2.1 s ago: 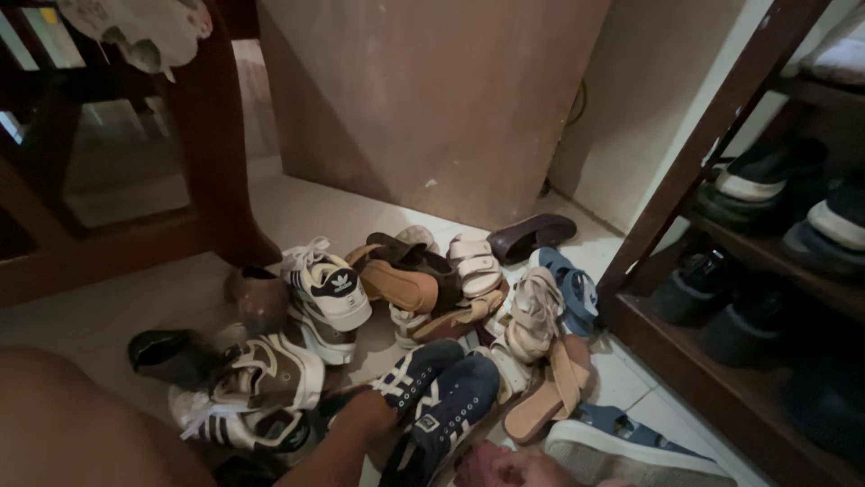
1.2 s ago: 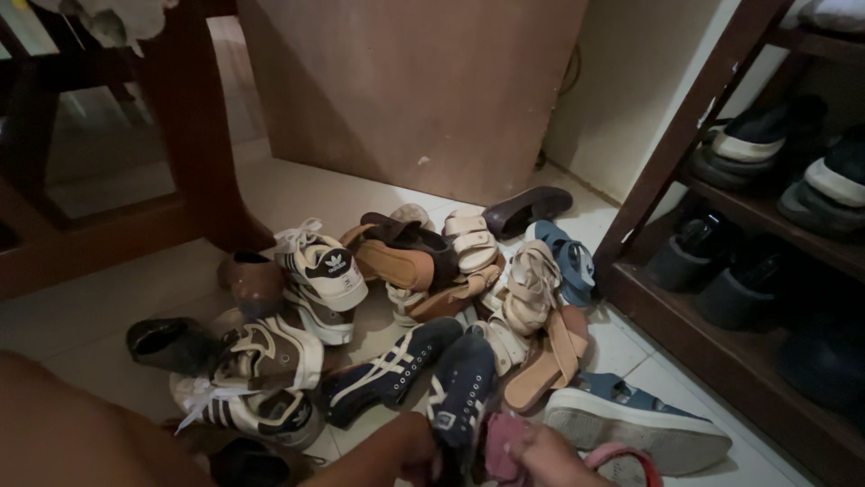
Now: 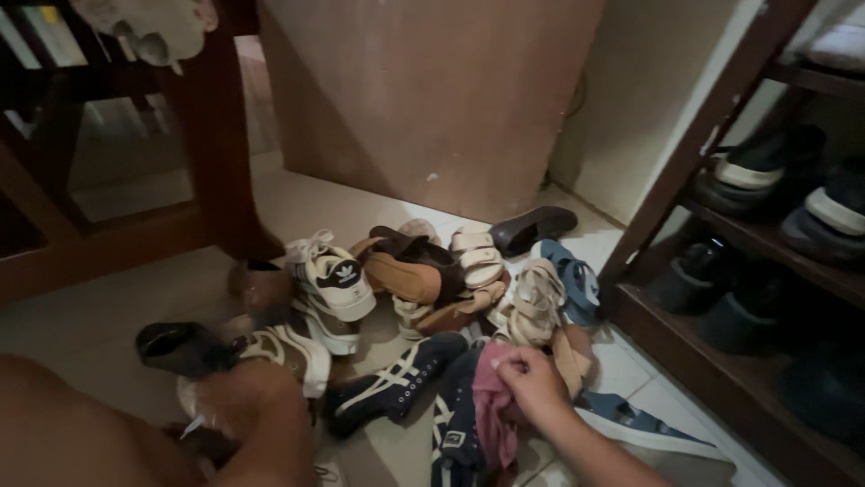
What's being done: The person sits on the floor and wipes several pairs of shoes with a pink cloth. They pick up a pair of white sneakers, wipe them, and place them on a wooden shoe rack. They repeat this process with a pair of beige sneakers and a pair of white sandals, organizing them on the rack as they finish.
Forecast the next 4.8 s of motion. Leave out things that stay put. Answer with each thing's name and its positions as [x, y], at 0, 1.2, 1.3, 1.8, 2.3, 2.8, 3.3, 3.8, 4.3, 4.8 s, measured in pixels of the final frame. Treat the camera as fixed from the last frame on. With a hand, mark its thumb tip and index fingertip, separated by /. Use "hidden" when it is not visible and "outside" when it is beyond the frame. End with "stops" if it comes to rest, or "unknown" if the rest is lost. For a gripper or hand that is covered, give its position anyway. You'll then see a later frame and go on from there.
white sneaker with black stripes: [192, 406] [215, 412] [217, 411] [216, 412] [228, 410] [249, 379] [431, 309] [560, 302] [591, 369] [590, 371]
white sneaker with black stripes: [330, 279] [314, 280] [316, 283] [344, 296] [371, 299] [429, 305] [531, 295] [640, 360] [668, 438] [693, 432]
pink cloth: [495, 402] [482, 389] stops
left hand: [257, 369]/[249, 375] [291, 405]/[298, 413] [293, 406]/[299, 413] [303, 391]/[299, 407] [310, 370]/[302, 386] [335, 315]/[321, 331] [450, 250]/[424, 251] [571, 343]/[574, 320] [592, 448]/[589, 439] [573, 434]/[565, 423]
right hand: [499, 366]/[503, 369] [336, 295]/[316, 264] [334, 303]/[321, 270] [383, 327]/[370, 308] [411, 312]/[398, 296] [479, 323]/[463, 303] [578, 303]/[563, 284] [661, 389]/[658, 365] [635, 464]/[635, 446] [593, 462]/[591, 440]

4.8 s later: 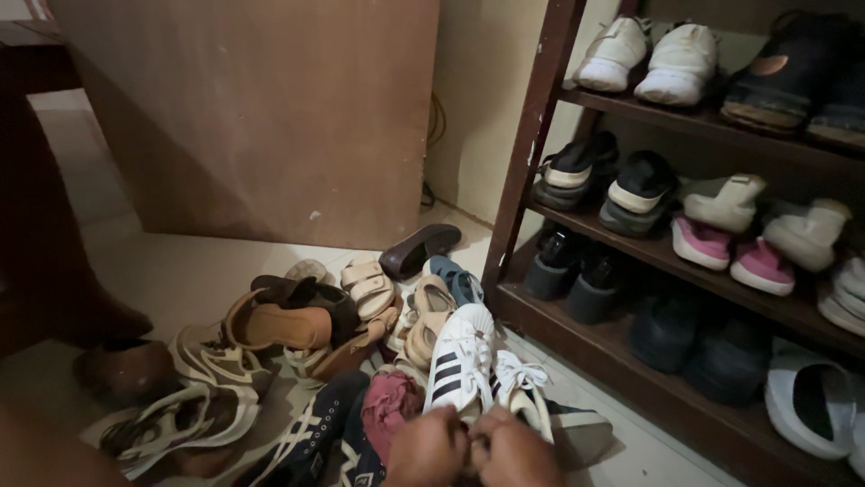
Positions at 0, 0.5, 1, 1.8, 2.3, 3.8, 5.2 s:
white sneaker with black stripes: [461, 368] [455, 385] [450, 379] [500, 307] [527, 331] [502, 274] [548, 313]
white sneaker with black stripes: [522, 399] [509, 411] stops
pink cloth: [388, 410] [393, 405] [409, 364] [471, 264] [540, 229] [425, 348] [529, 246]
left hand: [458, 430]/[452, 422] [407, 437]/[400, 422] [384, 334]/[391, 333] [474, 211]/[480, 216] [531, 260]/[550, 198] [389, 317]/[391, 310] [534, 250]/[521, 210]
right hand: [475, 450]/[473, 430] [433, 481]/[438, 456] [444, 427]/[451, 405] [531, 272]/[512, 275] [560, 224]/[529, 215] [610, 249]/[569, 238] [573, 237]/[550, 247]

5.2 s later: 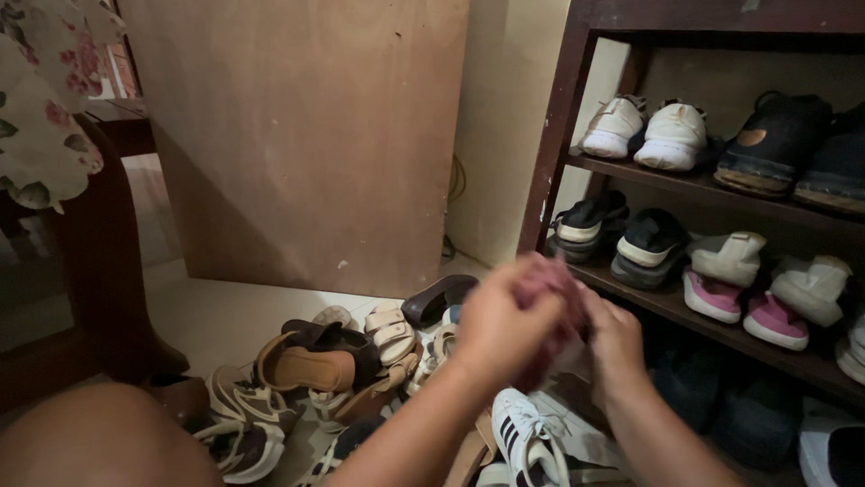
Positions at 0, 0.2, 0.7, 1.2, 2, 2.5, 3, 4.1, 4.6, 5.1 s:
white sneaker with black stripes: [568, 363] [567, 376] [536, 355] [545, 343] [501, 374] [495, 371] [486, 404] [522, 420] [520, 408] [450, 371]
pink cloth: [547, 300] [564, 310] [435, 359] [417, 362] [394, 311] [418, 309] [479, 322] [487, 319] [506, 357] [373, 367]
left hand: [550, 305]/[539, 269] [559, 319]/[554, 293] [431, 324]/[446, 332] [426, 315]/[447, 335] [408, 301]/[400, 300] [432, 310]/[412, 307] [491, 338]/[494, 333] [501, 307]/[500, 294] [507, 367]/[522, 366] [371, 354]/[375, 352]
right hand: [588, 293]/[568, 301] [591, 288]/[567, 297] [586, 273]/[585, 303] [633, 263]/[603, 288] [590, 363]/[567, 338] [585, 334]/[572, 303] [567, 339]/[550, 295] [555, 337]/[547, 315] [598, 328]/[599, 314] [552, 354]/[550, 349]

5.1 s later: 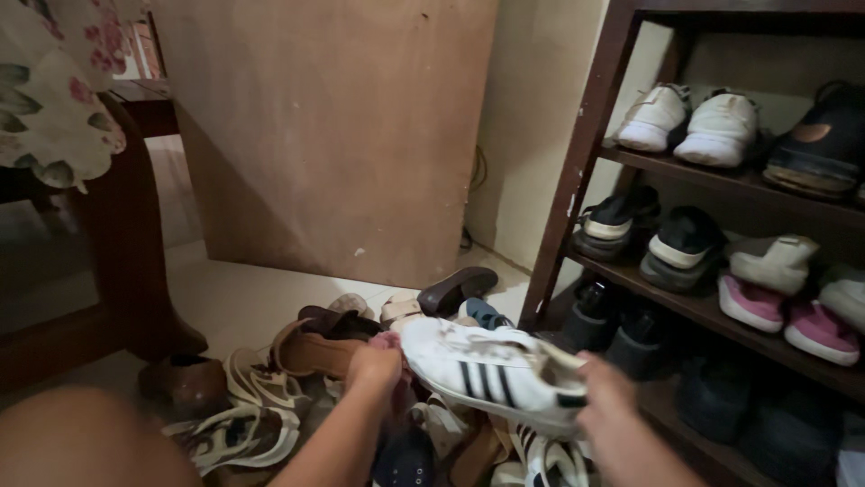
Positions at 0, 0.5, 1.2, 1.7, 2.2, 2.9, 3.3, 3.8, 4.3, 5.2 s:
white sneaker with black stripes: [493, 376] [421, 405] [409, 396] [434, 430] stops
white sneaker with black stripes: [547, 457] [547, 457] [547, 457] [541, 438] [554, 446] [534, 411] [512, 402] [556, 375] [566, 415] [588, 345]
pink cloth: [392, 358] [397, 425] [403, 404] [385, 363] [466, 345] [509, 375] [415, 352] [524, 343] [559, 319] [527, 378]
left hand: [391, 345]/[395, 344] [404, 411]/[403, 405] [407, 414]/[407, 405] [401, 366]/[390, 361] [456, 323]/[464, 325] [514, 365]/[515, 344] [411, 333]/[410, 339] [531, 346]/[521, 343] [561, 319]/[552, 301] [513, 402]/[515, 385]
right hand: [579, 357]/[577, 351] [493, 433]/[489, 427] [455, 460]/[448, 445] [505, 455]/[523, 423] outside/[560, 486] [564, 449]/[540, 416] [585, 456]/[541, 414] [582, 401]/[560, 372] [588, 341]/[572, 357] [665, 336]/[632, 335]

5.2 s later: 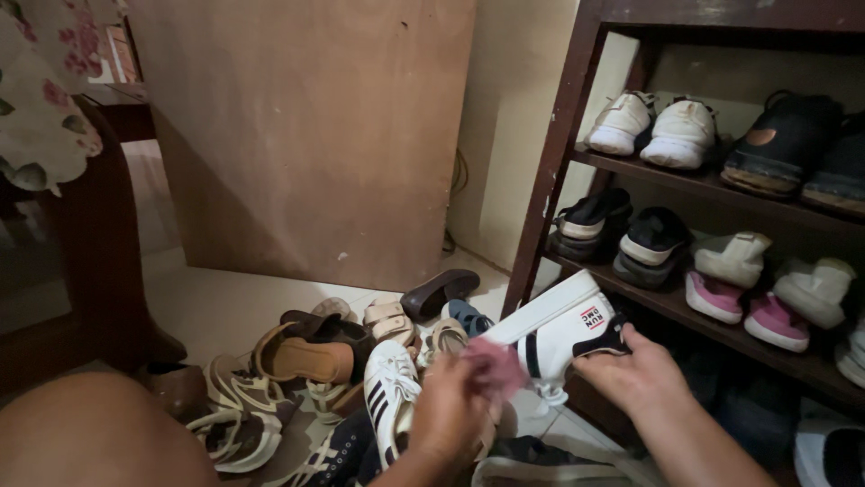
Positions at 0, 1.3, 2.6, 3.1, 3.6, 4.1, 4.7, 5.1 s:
white sneaker with black stripes: [551, 335] [501, 325] [473, 379] [500, 381] [484, 382] [488, 385] [511, 400] [521, 400]
pink cloth: [493, 368] [396, 355] [393, 326] [462, 382] [421, 342] [423, 365] [358, 423] [355, 428]
left hand: [481, 392]/[483, 376] [383, 311]/[401, 305] [393, 336]/[393, 327] [469, 325]/[474, 326] [425, 348]/[423, 342] [407, 324]/[414, 333] [339, 394]/[336, 405] [375, 406]/[355, 399]
right hand: [623, 325]/[594, 326] [599, 281]/[552, 298] [515, 426]/[508, 402] [517, 432]/[511, 401] [525, 431]/[512, 403] [519, 431]/[522, 410] [532, 441]/[542, 422] [533, 440]/[553, 423]

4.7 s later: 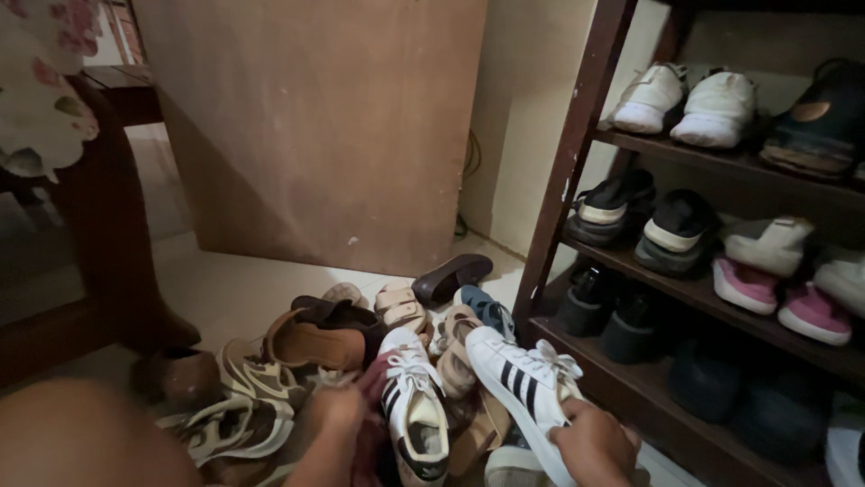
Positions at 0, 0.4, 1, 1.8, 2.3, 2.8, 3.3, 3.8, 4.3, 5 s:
white sneaker with black stripes: [412, 403] [412, 403] [411, 389] [418, 382] [536, 393] [613, 336] [624, 328] [621, 323] [613, 320] [623, 214]
white sneaker with black stripes: [527, 392] [537, 391] [526, 422] [544, 422] [570, 393] [616, 313] [605, 296] [608, 291] [610, 291] [616, 205]
pink cloth: [369, 413] [365, 419] [356, 433] stops
left hand: [350, 381]/[347, 393] [386, 397]/[365, 389] [424, 445]/[406, 449] [417, 421]/[407, 426] [467, 391]/[452, 392] [499, 364]/[484, 361] [502, 356]/[491, 346] [504, 355]/[495, 342] [506, 353]/[494, 334] [504, 291]/[490, 273]
right hand: [550, 438]/[561, 417] [551, 435]/[572, 418] [534, 442]/[542, 446] [553, 443]/[557, 456] [578, 413]/[566, 425] [601, 389]/[583, 394] [603, 383]/[596, 381] [605, 383]/[598, 375] [604, 382]/[598, 375] [611, 307]/[626, 288]

